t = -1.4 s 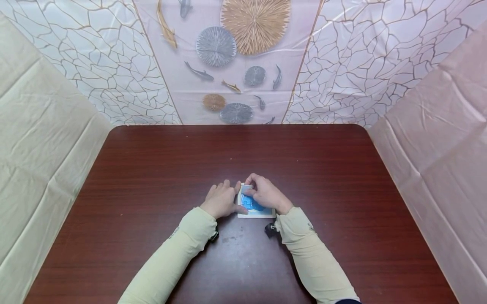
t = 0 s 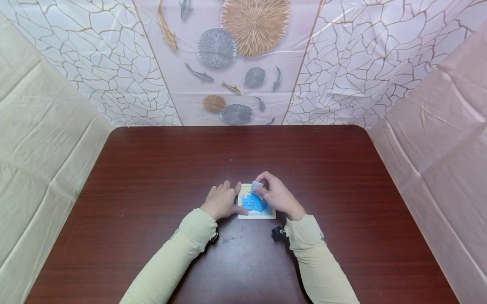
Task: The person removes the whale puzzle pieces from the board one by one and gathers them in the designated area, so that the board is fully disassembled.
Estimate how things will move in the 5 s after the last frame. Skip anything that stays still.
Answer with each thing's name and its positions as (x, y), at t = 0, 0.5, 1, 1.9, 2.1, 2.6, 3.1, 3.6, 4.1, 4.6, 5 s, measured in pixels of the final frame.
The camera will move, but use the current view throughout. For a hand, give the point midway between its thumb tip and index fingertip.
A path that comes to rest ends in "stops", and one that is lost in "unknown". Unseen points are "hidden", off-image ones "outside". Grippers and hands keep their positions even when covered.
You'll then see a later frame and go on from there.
pale blue corner puzzle piece: (257, 186) (287, 180) (296, 182) stops
right hand: (260, 186) (289, 178) (298, 179) (302, 181) stops

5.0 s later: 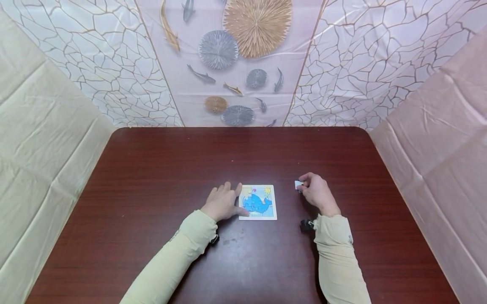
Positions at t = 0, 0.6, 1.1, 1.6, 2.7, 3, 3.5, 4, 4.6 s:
right hand: (303, 183) (302, 182) (303, 180) (288, 179) (261, 188) (260, 191) stops

